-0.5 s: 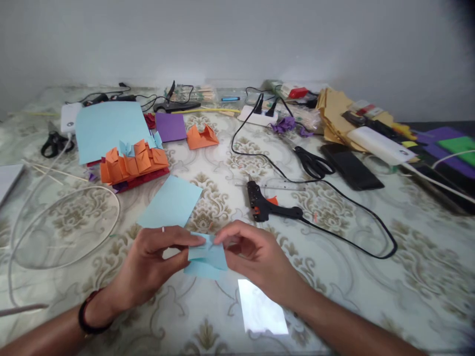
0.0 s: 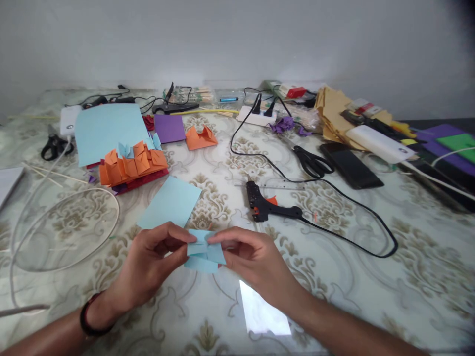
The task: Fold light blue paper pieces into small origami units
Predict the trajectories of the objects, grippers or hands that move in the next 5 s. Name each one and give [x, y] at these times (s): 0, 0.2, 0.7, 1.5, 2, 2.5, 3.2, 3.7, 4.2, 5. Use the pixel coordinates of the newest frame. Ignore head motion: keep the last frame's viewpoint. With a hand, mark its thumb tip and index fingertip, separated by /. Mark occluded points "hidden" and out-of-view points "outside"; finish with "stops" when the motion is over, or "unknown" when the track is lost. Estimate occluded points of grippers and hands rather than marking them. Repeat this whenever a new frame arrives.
small folded light blue paper: [204, 251] [206, 253] [208, 257] [206, 257] [207, 250] [202, 257] [205, 252] [206, 263] [205, 255] [205, 258]
left hand: [193, 247]/[194, 245] [199, 243]/[187, 254] [203, 253]/[196, 253] [204, 247]/[196, 238] [202, 243]/[195, 263] [203, 253]/[196, 266] [204, 244]/[193, 266] [202, 252]/[186, 275] [198, 242]/[172, 267] [207, 256]/[201, 266]
right hand: [212, 252]/[209, 242] [209, 249]/[215, 248] [208, 252]/[224, 252] [205, 256]/[220, 237] [208, 246]/[213, 249] [204, 251]/[215, 268] [208, 249]/[227, 265] [206, 254]/[222, 269] [209, 249]/[220, 254] [210, 255]/[213, 261]

